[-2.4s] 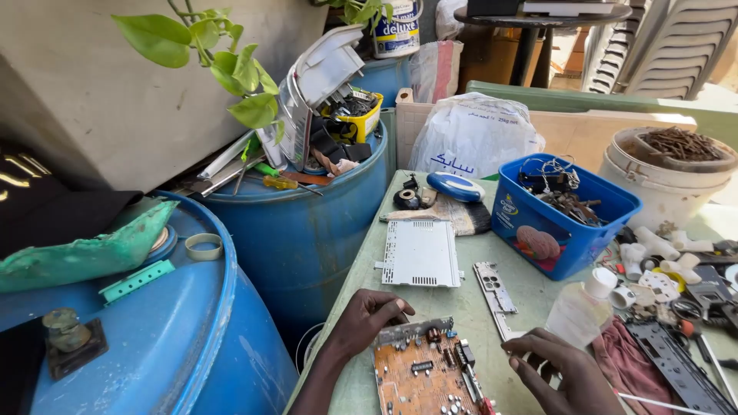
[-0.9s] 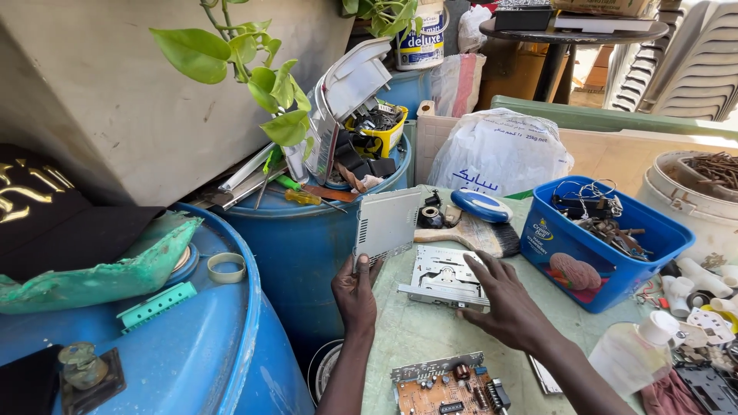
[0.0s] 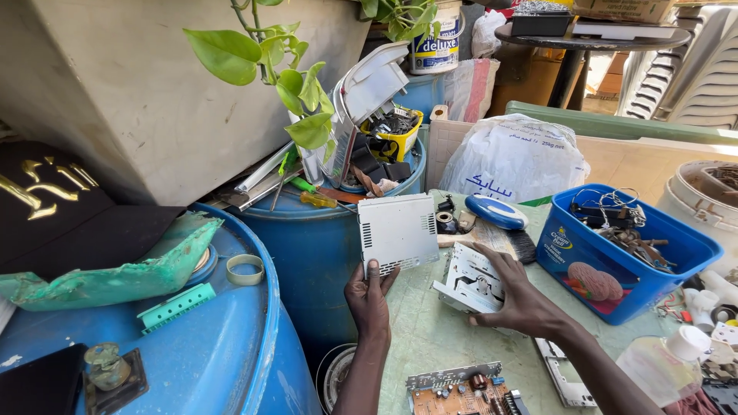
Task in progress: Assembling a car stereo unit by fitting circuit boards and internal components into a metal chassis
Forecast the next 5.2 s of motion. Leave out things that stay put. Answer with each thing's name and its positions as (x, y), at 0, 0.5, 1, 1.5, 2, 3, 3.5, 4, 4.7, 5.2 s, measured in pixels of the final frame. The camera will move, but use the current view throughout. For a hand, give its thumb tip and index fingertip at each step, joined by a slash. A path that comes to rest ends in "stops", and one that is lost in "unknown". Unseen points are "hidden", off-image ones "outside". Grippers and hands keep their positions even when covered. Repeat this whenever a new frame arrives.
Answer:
vented metal cover plate: (399, 232) (456, 293) (467, 302) (470, 298) (484, 325) stops
metal CD drive mechanism: (475, 280) (530, 300) (560, 318) (557, 323) (587, 336) (533, 337) (514, 320) (542, 312) (504, 378) (482, 339)
left hand: (374, 261)/(382, 256) (416, 276)/(425, 270) (428, 285)/(411, 313) (422, 291)/(419, 318) (413, 275)/(407, 281) (513, 356)/(524, 352) (481, 338)/(481, 314) (480, 363)/(496, 319) (469, 344)/(488, 338) (450, 325)/(457, 305)
right hand: (469, 322)/(473, 243) (548, 324)/(526, 274) (625, 309)/(555, 277) (619, 319)/(550, 287) (660, 333)/(582, 294) (503, 386)/(572, 286) (584, 368)/(587, 336) (588, 335)/(571, 298) (526, 333)/(520, 319) (560, 366)/(547, 311)

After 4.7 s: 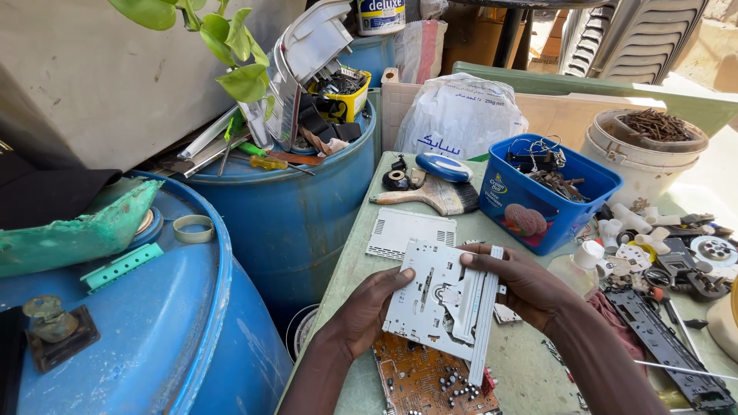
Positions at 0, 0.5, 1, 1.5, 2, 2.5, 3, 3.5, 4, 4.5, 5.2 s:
metal CD drive mechanism: (444, 300) (425, 270) (428, 274) (387, 256) (380, 251) (477, 278) (472, 304) (465, 319) (477, 317) (490, 322) (471, 341)
left hand: (412, 273)/(430, 269) (396, 259)/(403, 245) (392, 265)/(405, 255) (350, 251)/(370, 238) (343, 249)/(359, 248) (425, 267)/(443, 240) (403, 253)/(427, 262) (407, 261)/(421, 281) (418, 297)/(433, 291) (383, 342)/(391, 343) outside
right hand: (461, 259)/(458, 251) (484, 277)/(477, 238) (482, 310)/(468, 261) (497, 300)/(483, 265) (512, 294)/(503, 262) (499, 279)/(489, 272) (496, 294)/(499, 280) (491, 307)/(491, 300) (506, 308)/(509, 301) (507, 309)/(505, 295) (497, 322)/(491, 302)

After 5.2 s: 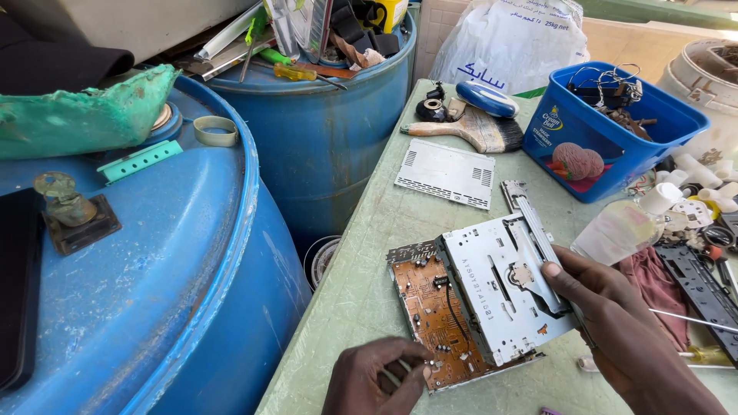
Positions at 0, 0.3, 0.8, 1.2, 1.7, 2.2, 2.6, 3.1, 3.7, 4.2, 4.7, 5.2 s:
metal CD drive mechanism: (509, 284) (496, 283) (488, 287) (497, 301) (505, 306) (506, 309) (507, 307) (504, 308) (505, 308) (498, 306) (469, 303) (470, 303)
left hand: (432, 371)/(439, 366) (438, 338)/(420, 342) (443, 348)/(446, 348) (436, 355)/(451, 346) (429, 354)/(445, 355) (429, 355)/(447, 364) (428, 356)/(447, 359) (440, 362)/(448, 351) (426, 357)/(448, 360) (432, 336)/(438, 313) (505, 395)/(448, 235) (507, 364)/(469, 239)
right hand: (544, 266)/(535, 246) (528, 263)/(519, 244) (518, 265)/(521, 243) (527, 279)/(518, 255) (536, 286)/(522, 265) (538, 289)/(525, 268) (540, 289)/(534, 267) (537, 290)/(527, 266) (537, 289)/(518, 271) (537, 285)/(538, 261) (502, 289)/(511, 267) (494, 295)/(482, 270)

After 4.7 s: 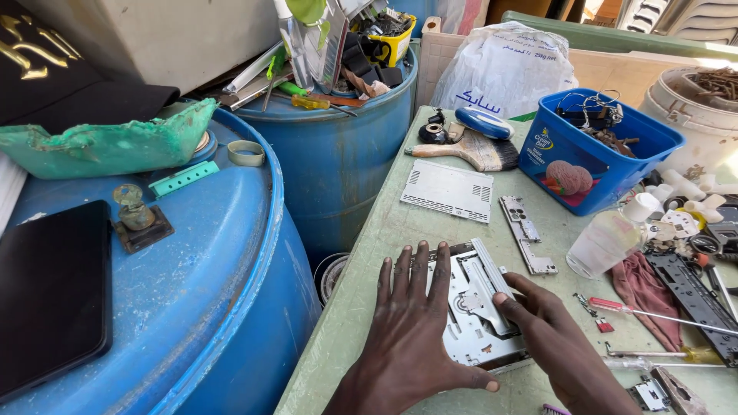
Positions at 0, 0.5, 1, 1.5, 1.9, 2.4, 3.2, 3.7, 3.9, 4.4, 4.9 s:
left hand: (502, 390)/(445, 243) (501, 359)/(465, 247) (497, 353)/(468, 253) (501, 361)/(462, 256) (501, 358)/(466, 258) (494, 355)/(461, 259) (490, 356)/(461, 268) (492, 357)/(460, 266) (490, 357)/(461, 268) (494, 359)/(464, 266) (510, 358)/(460, 255)
right hand: (495, 292)/(504, 273) (488, 298)/(478, 277) (593, 336)/(580, 302) (592, 360)/(582, 324) (591, 361)/(582, 324) (592, 364)/(584, 326) (583, 369)/(575, 332) (575, 373)/(567, 336) (575, 373)/(568, 336) (570, 376)/(563, 338) (561, 372)/(555, 340)

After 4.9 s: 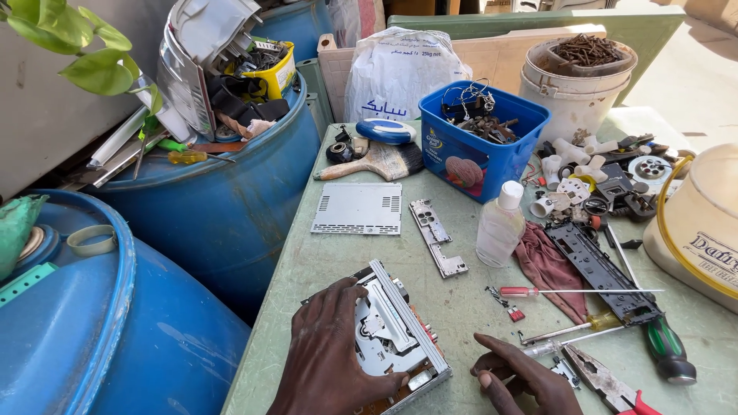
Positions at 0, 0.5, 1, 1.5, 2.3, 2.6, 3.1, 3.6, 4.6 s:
metal CD drive mechanism: (381, 331) (380, 331) (380, 332) (380, 331) (367, 337) (346, 345) (337, 342) (347, 324) (356, 302)
stereo chassis with orange circuit board: (413, 371) (413, 371) (413, 371) (413, 371) (375, 390) (363, 396) (346, 391) (358, 367) (364, 344)
left hand: (420, 377)/(359, 278) (412, 376)/(363, 284) (411, 379)/(365, 284) (408, 377)/(367, 293) (372, 400)/(377, 282) (325, 404)/(355, 308) (287, 398)/(264, 379) outside/(239, 324) (315, 369)/(270, 283)
right hand: (480, 373)/(474, 338) (480, 370)/(473, 338) (480, 371)/(474, 338) (480, 371)/(474, 339) outside/(416, 376) (385, 395)/(385, 395) (404, 308)/(376, 296) (418, 313)/(410, 295) (430, 298)/(425, 287)

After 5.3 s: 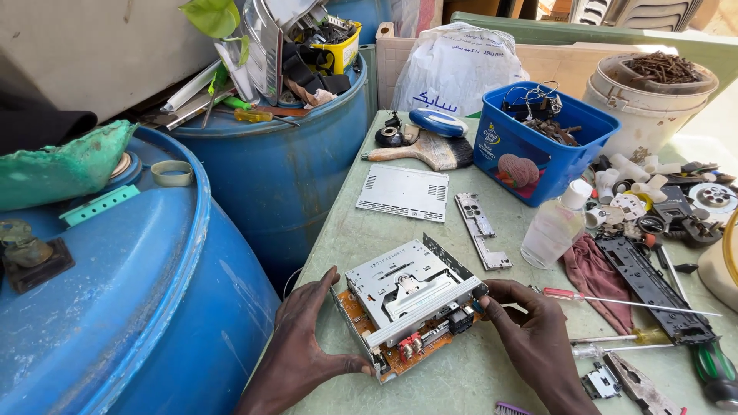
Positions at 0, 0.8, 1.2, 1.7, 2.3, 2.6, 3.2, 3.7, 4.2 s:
metal CD drive mechanism: (411, 289) (409, 278) (402, 280) (403, 278) (402, 279) (408, 284) (392, 279) (399, 271) (400, 268)
stereo chassis with orange circuit board: (415, 334) (434, 315) (368, 308) (365, 308) (362, 309) (409, 331) (374, 335) (360, 310) (361, 307)
left hand: (374, 362)/(335, 267) (442, 313)/(436, 293) (462, 296)/(462, 288) (460, 298)/(464, 291) (454, 299)/(468, 290) (373, 271)/(388, 253) (356, 356)/(347, 305) (355, 350)/(349, 314) (357, 350)/(350, 314)
right hand: (479, 299)/(474, 288) (472, 310)/(468, 300) (472, 311)/(469, 302) (473, 312)/(470, 302) (474, 312)/(471, 304) (473, 312)/(469, 303) (379, 328)/(372, 306) (369, 328)/(365, 327) (366, 328)/(361, 327)

